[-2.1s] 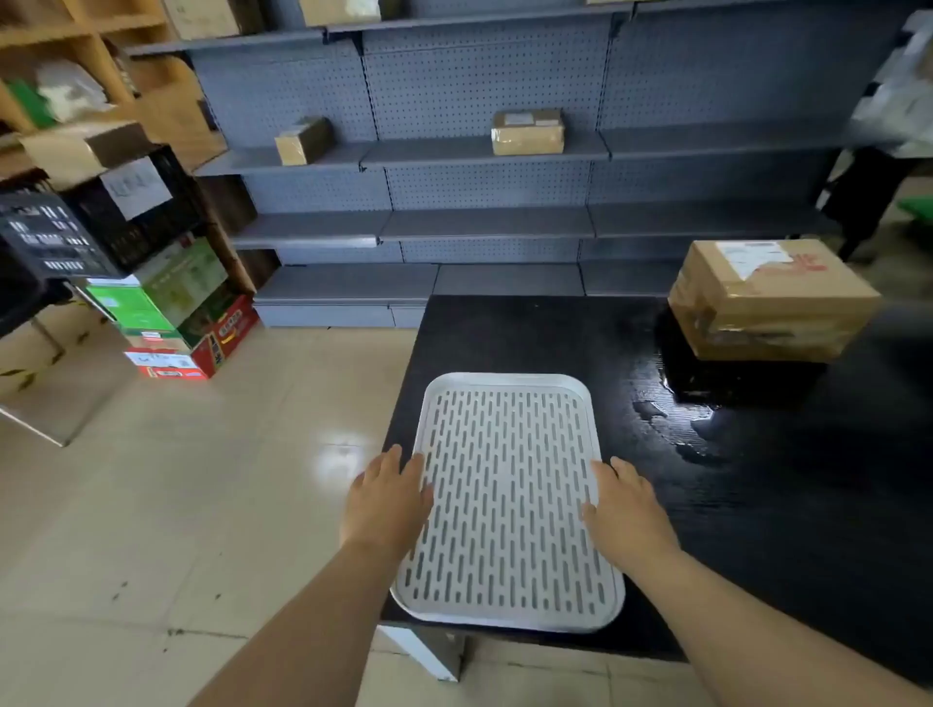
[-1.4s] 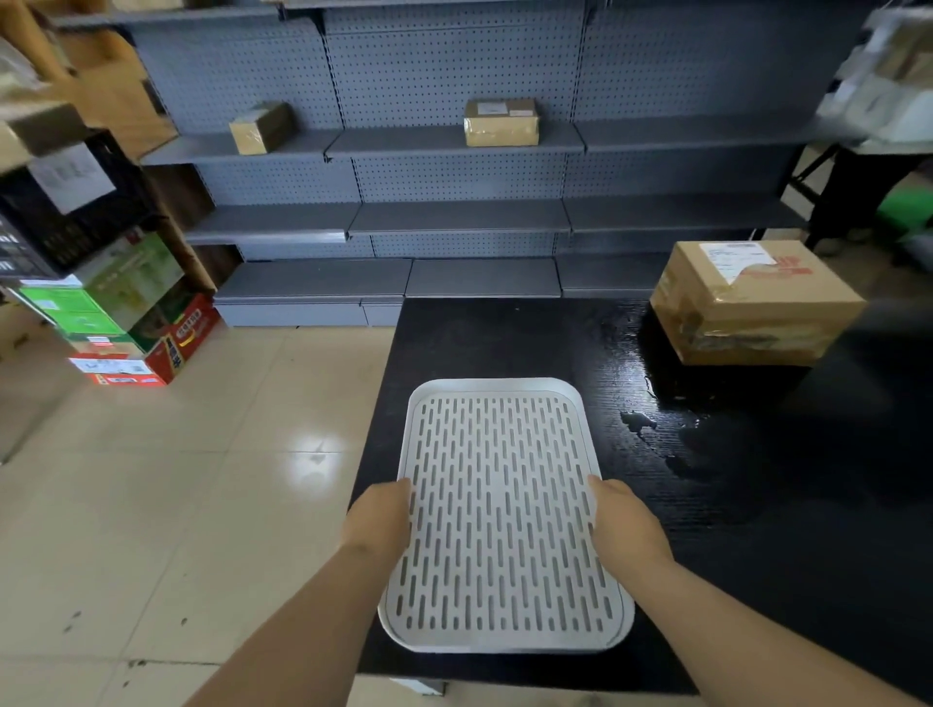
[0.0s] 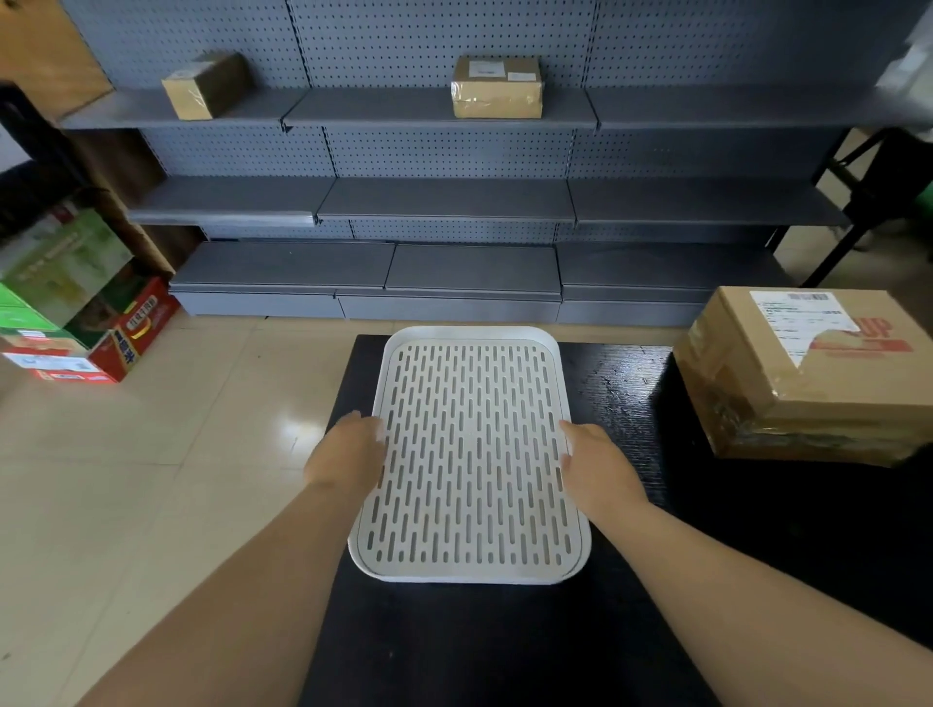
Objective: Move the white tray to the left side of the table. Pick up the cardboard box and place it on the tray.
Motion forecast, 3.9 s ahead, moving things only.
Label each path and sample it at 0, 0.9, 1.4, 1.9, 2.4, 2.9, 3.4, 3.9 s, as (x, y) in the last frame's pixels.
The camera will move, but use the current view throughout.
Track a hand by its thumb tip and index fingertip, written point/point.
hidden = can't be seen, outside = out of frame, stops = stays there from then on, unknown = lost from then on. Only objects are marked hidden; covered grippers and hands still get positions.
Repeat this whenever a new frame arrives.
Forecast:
cardboard box with red print and white label: (809, 373) (809, 373) (809, 373) (809, 373) (807, 372) (810, 371) (832, 333) (837, 355)
left hand: (370, 436)/(377, 433) (500, 543)/(481, 510) (732, 493)/(687, 469) (826, 414)/(773, 402) (781, 356)/(742, 365) (774, 349)/(796, 366) (814, 309)/(743, 274) (834, 345)/(749, 315)
right hand: (553, 440)/(543, 440) (672, 597)/(673, 549) (909, 548)/(898, 501) outside outside outside/(932, 379) outside outside

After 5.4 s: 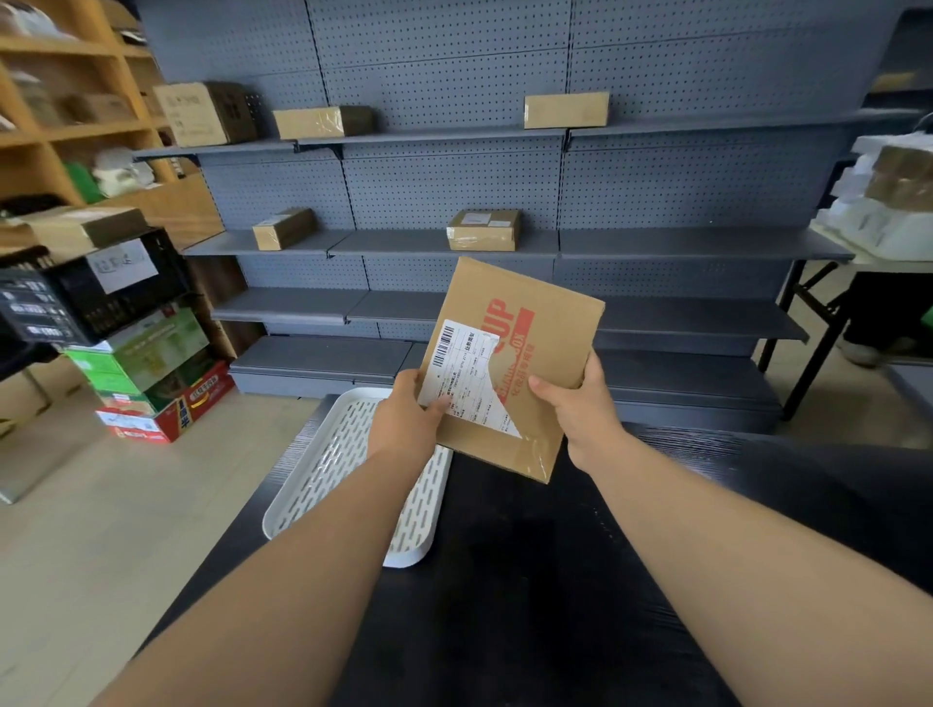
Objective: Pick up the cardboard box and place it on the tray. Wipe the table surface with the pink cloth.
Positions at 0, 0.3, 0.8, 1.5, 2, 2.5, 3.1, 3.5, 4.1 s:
cardboard box with red print and white label: (509, 367) (448, 381) (397, 415) (394, 428) (396, 426) (397, 426) (389, 411) stops
left hand: (442, 392)/(424, 371) (376, 389)/(364, 379) (331, 395)/(330, 393) (326, 398)/(331, 394) (329, 394)/(331, 386) (330, 397)/(330, 386) (336, 379)/(342, 371) (428, 453)/(427, 442) (672, 652)/(641, 621)
right hand: (527, 381)/(565, 342) (465, 376)/(495, 358) (413, 392)/(419, 387) (414, 403)/(413, 393) (416, 402)/(414, 388) (412, 402)/(423, 385) (426, 400)/(432, 392) (531, 483)/(535, 459) outside/(848, 686)

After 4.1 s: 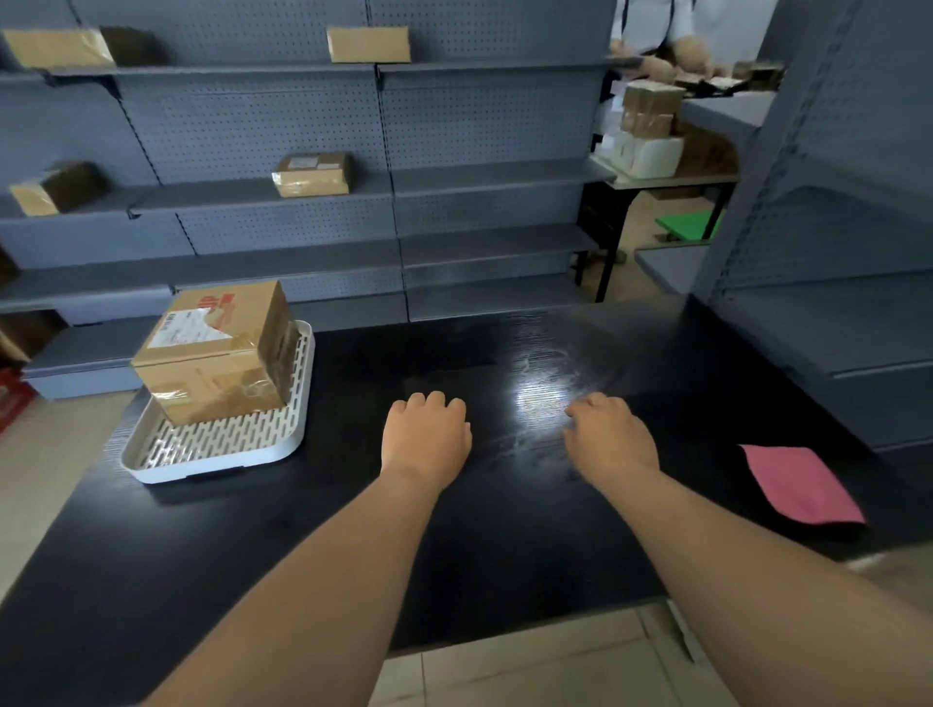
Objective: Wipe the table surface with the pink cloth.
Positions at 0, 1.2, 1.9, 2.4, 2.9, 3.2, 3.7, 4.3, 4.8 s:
pink cloth with black edge: (800, 484) (800, 484) (805, 479) (789, 473) (786, 465) (747, 434) (579, 425) (434, 417) (377, 427)
left hand: (466, 414)/(451, 409) (706, 397)/(685, 389) (735, 440)/(709, 431) (719, 438)/(693, 432) (704, 433)/(678, 430) (661, 421)/(635, 416) (471, 433)/(453, 430) (354, 431)/(347, 425) (332, 400)/(330, 394)
right hand: (573, 421)/(568, 407) (825, 437)/(806, 413) (787, 495)/(766, 452) (776, 488)/(753, 458) (786, 464)/(774, 478) (759, 452)/(738, 441) (603, 435)/(581, 424) (424, 422)/(416, 401) (369, 449)/(351, 412)

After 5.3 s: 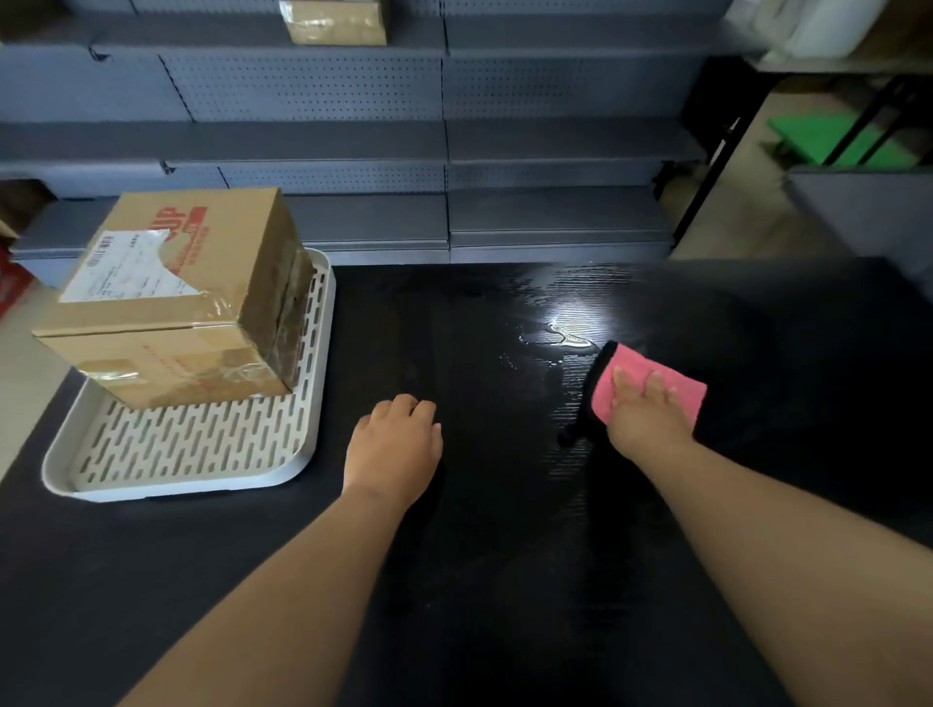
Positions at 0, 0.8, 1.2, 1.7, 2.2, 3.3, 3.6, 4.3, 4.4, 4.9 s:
pink cloth with black edge: (644, 396) (540, 336) (610, 311) (667, 289) (658, 394) (604, 405) (682, 326) (550, 286) (487, 299) (492, 303)
left hand: (438, 416)/(430, 402) (503, 389)/(494, 370) (515, 375)/(505, 354) (540, 357)/(527, 343) (542, 360)/(526, 343) (508, 389)/(487, 370) (475, 390)/(459, 361) (476, 384)/(466, 343) stops
right hand: (620, 406)/(623, 362) (523, 345)/(511, 308) (589, 333)/(584, 287) (650, 296)/(642, 267) (638, 415)/(626, 362) (585, 431)/(570, 374) (658, 336)/(659, 306) (536, 305)/(524, 293) (476, 320)/(455, 287) (483, 312)/(473, 294)

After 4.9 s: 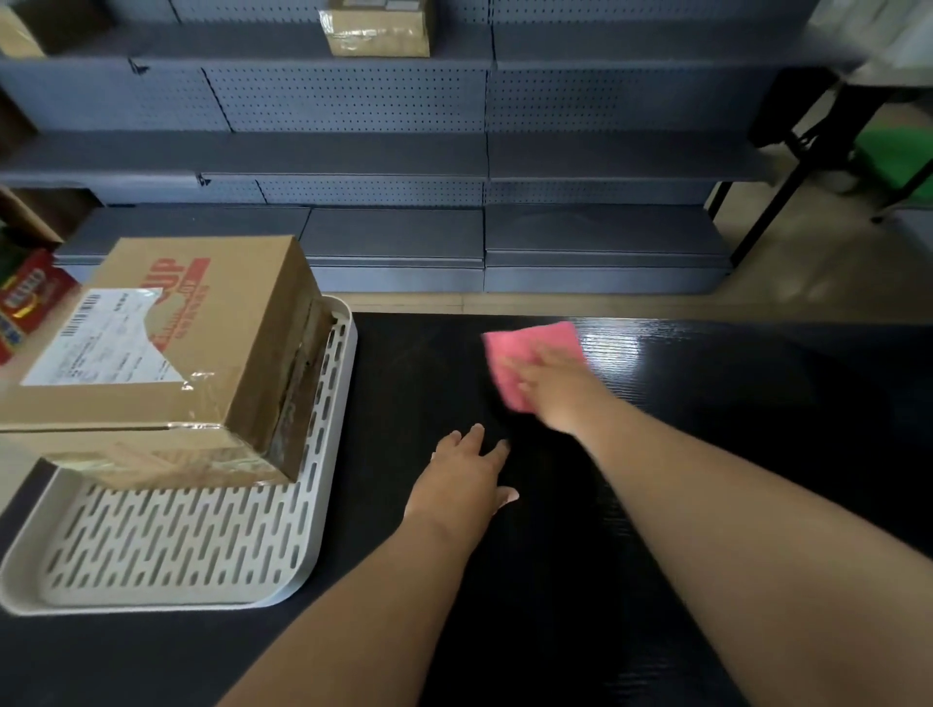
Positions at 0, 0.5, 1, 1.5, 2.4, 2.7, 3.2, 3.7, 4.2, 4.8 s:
pink cloth with black edge: (536, 366) (638, 431) (699, 467) (695, 471) (477, 416) (447, 374) (428, 380) (608, 451) (690, 484) (633, 591)
left hand: (514, 483)/(505, 426) (517, 482)/(508, 424) (519, 484)/(510, 425) (490, 462)/(472, 411) (385, 427)/(382, 407) (379, 421)/(387, 391) (371, 422)/(385, 390) (423, 457)/(420, 436) (429, 512)/(428, 488) (474, 515)/(465, 483)
right hand: (525, 378)/(513, 352) (608, 443)/(614, 399) (660, 479)/(660, 430) (645, 491)/(655, 429) (456, 461)/(437, 381) (429, 400)/(412, 349) (411, 415)/(387, 375) (589, 477)/(570, 430) (661, 502)/(658, 453) (598, 608)/(595, 529)

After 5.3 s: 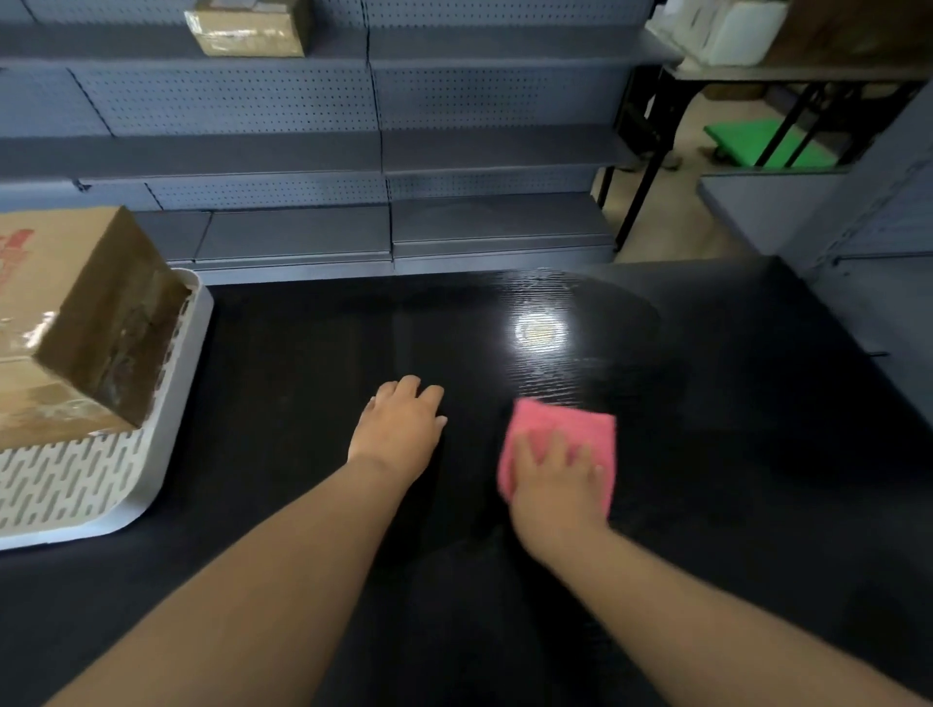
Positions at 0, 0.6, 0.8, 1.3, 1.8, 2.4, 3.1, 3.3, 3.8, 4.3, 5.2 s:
pink cloth with black edge: (558, 455) (634, 397) (634, 330) (613, 288) (645, 297) (606, 392) (564, 379) (570, 371) (527, 364) (390, 482) (519, 338)
left hand: (444, 411)/(436, 381) (521, 392)/(504, 355) (519, 394)/(501, 358) (519, 398)/(502, 357) (516, 403)/(498, 363) (512, 402)/(495, 359) (427, 372)/(413, 367) (372, 383)/(358, 376) (321, 377)/(318, 364) (321, 390)/(318, 378) (347, 398)/(348, 374)
right hand: (530, 472)/(530, 416) (616, 415)/(601, 367) (617, 348)/(606, 310) (590, 302)/(590, 288) (616, 316)/(620, 287) (583, 408)/(577, 360) (545, 399)/(533, 357) (534, 383)/(545, 340) (502, 387)/(506, 350) (362, 514)/(361, 447) (492, 357)/(492, 311)

